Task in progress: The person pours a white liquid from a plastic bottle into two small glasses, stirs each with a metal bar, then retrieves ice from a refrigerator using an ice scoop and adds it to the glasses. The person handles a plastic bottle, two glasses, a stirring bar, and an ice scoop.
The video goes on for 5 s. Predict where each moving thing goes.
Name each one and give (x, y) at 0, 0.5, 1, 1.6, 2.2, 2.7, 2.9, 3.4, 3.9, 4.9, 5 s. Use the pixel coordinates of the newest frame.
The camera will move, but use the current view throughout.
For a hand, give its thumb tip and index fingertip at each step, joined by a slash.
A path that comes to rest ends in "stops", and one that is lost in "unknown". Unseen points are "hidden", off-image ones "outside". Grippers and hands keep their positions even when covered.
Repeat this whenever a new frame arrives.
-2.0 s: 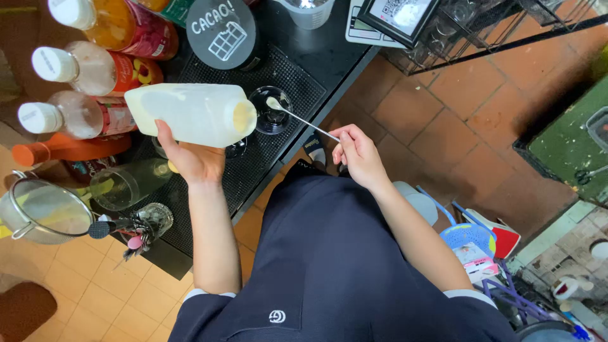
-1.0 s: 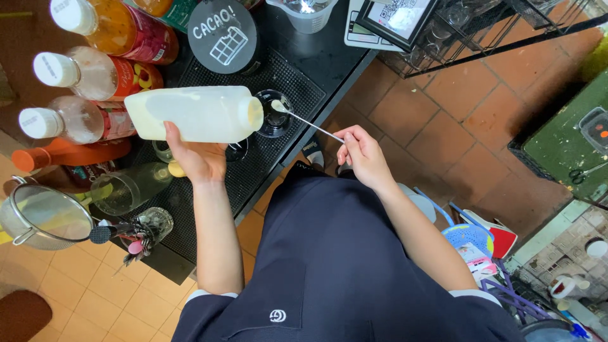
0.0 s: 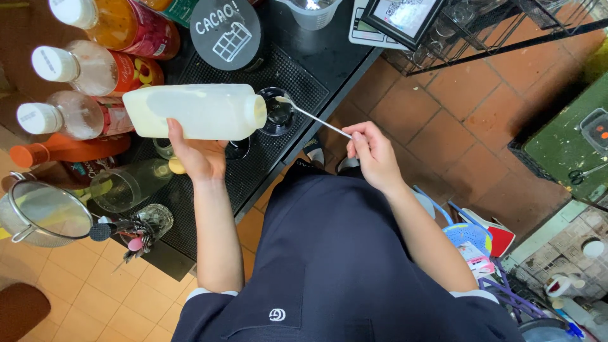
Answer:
white translucent plastic bottle: (194, 111) (193, 114) (203, 113) (167, 150) (143, 151) (161, 148) (151, 148) (142, 150) (144, 144) stops
long metal bar spoon: (317, 120) (300, 123) (325, 120) (262, 143) (225, 150) (239, 155) (235, 154) (237, 150) (248, 152) (248, 150) (243, 149)
left hand: (167, 123)/(185, 98) (166, 127)/(182, 101) (181, 131)/(197, 107) (153, 169)/(157, 145) (138, 163)/(126, 147) (152, 163)/(143, 145) (147, 162)/(133, 145) (136, 164)/(124, 143) (144, 159)/(117, 138) (144, 160)/(123, 133) (145, 159)/(126, 134)
right hand: (355, 135)/(345, 133) (342, 135)/(331, 131) (358, 129)/(347, 124) (287, 145)/(280, 143) (249, 147)/(250, 145) (244, 155)/(242, 154) (256, 153)/(254, 152) (261, 152)/(256, 150) (280, 156)/(276, 154) (280, 157)/(275, 154) (269, 157)/(265, 152)

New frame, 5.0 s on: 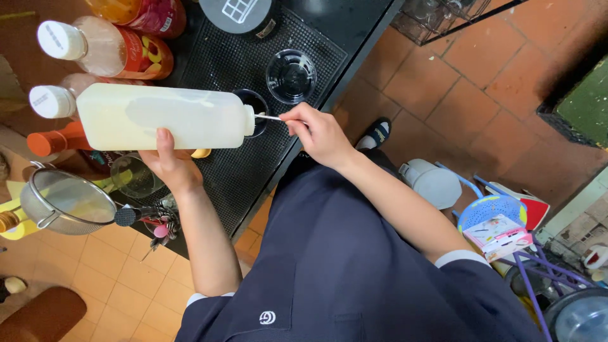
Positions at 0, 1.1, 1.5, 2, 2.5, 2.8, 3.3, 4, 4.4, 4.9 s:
white translucent plastic bottle: (162, 118) (155, 122) (151, 124) (150, 127) (148, 122) (152, 122) (147, 128) stops
long metal bar spoon: (262, 116) (268, 119) (279, 124) (283, 123) (281, 121) (275, 121) (267, 122) (273, 123) stops
left hand: (162, 132)/(140, 111) (153, 137)/(134, 112) (149, 134)/(130, 111) (151, 140)/(130, 116) (147, 134)/(127, 110) (149, 135)/(131, 108) (143, 145)/(134, 116) (141, 141)/(140, 114) (141, 136)/(130, 112) (138, 139)/(126, 115)
right hand: (290, 123)/(286, 118) (300, 123)/(294, 120) (313, 127)/(308, 127) (321, 126)/(316, 127) (316, 125)/(311, 124) (310, 124)/(304, 123) (300, 122)/(294, 121) (305, 130)/(301, 125) (306, 126)/(299, 123) (311, 123)/(306, 120)

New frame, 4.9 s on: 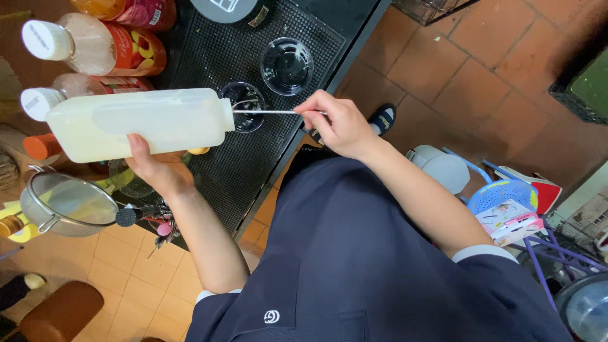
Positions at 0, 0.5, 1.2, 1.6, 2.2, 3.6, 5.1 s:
white translucent plastic bottle: (139, 123) (137, 125) (130, 129) (134, 128) (137, 129) (147, 136) (145, 134)
long metal bar spoon: (269, 112) (266, 116) (268, 110) (268, 113) (274, 114) (249, 122) (263, 119)
left hand: (130, 139)/(117, 115) (130, 141)/(119, 117) (124, 143)/(111, 119) (127, 142)/(113, 118) (131, 144)/(117, 121) (154, 163)/(131, 132) (134, 154)/(130, 127)
right hand: (307, 114)/(302, 112) (305, 118)/(300, 116) (310, 119)/(305, 111) (309, 115)/(304, 113) (316, 116)/(311, 115) (268, 113)/(265, 118) (304, 122)/(297, 117)

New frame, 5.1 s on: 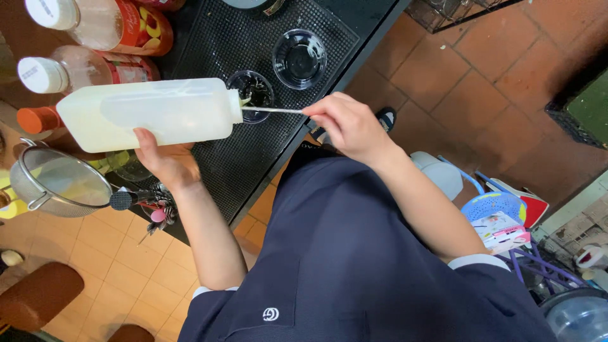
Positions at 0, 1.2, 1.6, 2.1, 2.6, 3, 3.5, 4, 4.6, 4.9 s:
white translucent plastic bottle: (148, 114) (142, 110) (138, 111) (137, 111) (141, 110) (146, 112) (150, 112) (150, 129) (171, 150) (181, 159)
long metal bar spoon: (274, 110) (273, 109) (271, 112) (273, 111) (271, 114) (276, 107) (289, 103) (292, 95) (288, 97) (285, 95)
left hand: (136, 134)/(132, 105) (132, 130)/(129, 98) (125, 131)/(124, 102) (125, 129)/(122, 102) (127, 129)/(130, 98) (131, 133)/(132, 103) (139, 129)/(133, 108) (140, 151)/(137, 133) (155, 178)/(159, 148) (161, 192)/(168, 160)
right hand: (314, 117)/(308, 111) (308, 115)/(304, 111) (311, 118)/(304, 113) (315, 120)/(310, 114) (311, 120)/(304, 115) (318, 120)/(310, 112) (331, 117)/(326, 111) (342, 102)/(333, 99) (329, 90)/(321, 96) (327, 86)/(318, 93)

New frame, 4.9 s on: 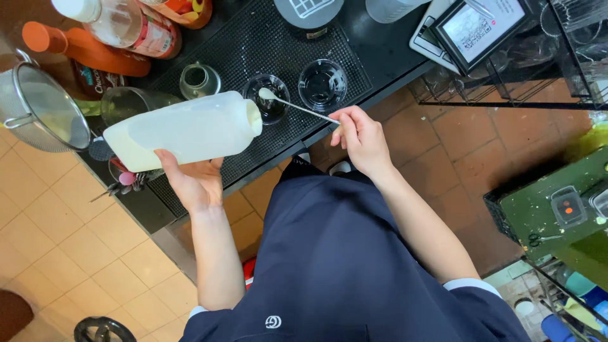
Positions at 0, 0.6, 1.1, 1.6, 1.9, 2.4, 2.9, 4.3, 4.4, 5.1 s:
white translucent plastic bottle: (183, 130) (205, 150) (203, 149) (208, 151) (215, 143) (217, 136) (216, 129) (236, 139) (232, 136) (217, 136)
long metal bar spoon: (304, 109) (299, 108) (278, 111) (269, 111) (258, 102) (265, 95) (264, 98) (262, 97) (264, 89) (260, 101)
left hand: (155, 155)/(167, 126) (161, 171)/(192, 133) (190, 152)/(223, 135) (198, 151)/(243, 140) (196, 141)/(226, 124) (190, 136)/(221, 119) (192, 127)/(222, 110) (215, 140)/(238, 123) (212, 139)/(234, 123) (206, 143)/(237, 129)
right hand: (342, 116)/(332, 118) (335, 114)/(324, 115) (299, 121)/(295, 120) (287, 124)/(280, 118) (273, 111)/(266, 107) (274, 92)/(273, 92) (274, 90)/(272, 92) (275, 93)/(272, 96) (277, 82)/(274, 85) (270, 99)/(267, 101)

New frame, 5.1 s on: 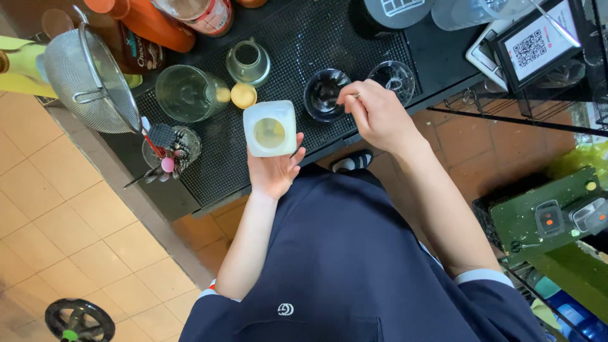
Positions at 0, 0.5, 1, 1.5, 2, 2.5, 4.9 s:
long metal bar spoon: (336, 99) (339, 96) (340, 95) (344, 89) (346, 92) (347, 95) hidden
small glass of dark coffee: (328, 95) (328, 95) (328, 95) (328, 95) (328, 95) (328, 95) (556, 207)
left hand: (252, 134)/(288, 123) (256, 150)/(275, 144) (290, 163)/(282, 152) (290, 161)/(281, 151) (294, 163)/(285, 152) (344, 141)/(306, 111) (513, 247)/(573, 128)
right hand: (348, 98)/(344, 100) (352, 95)/(346, 96) (351, 96)/(348, 97) (356, 87)/(354, 91) (357, 89)/(355, 91) (360, 95)/(357, 90) unknown

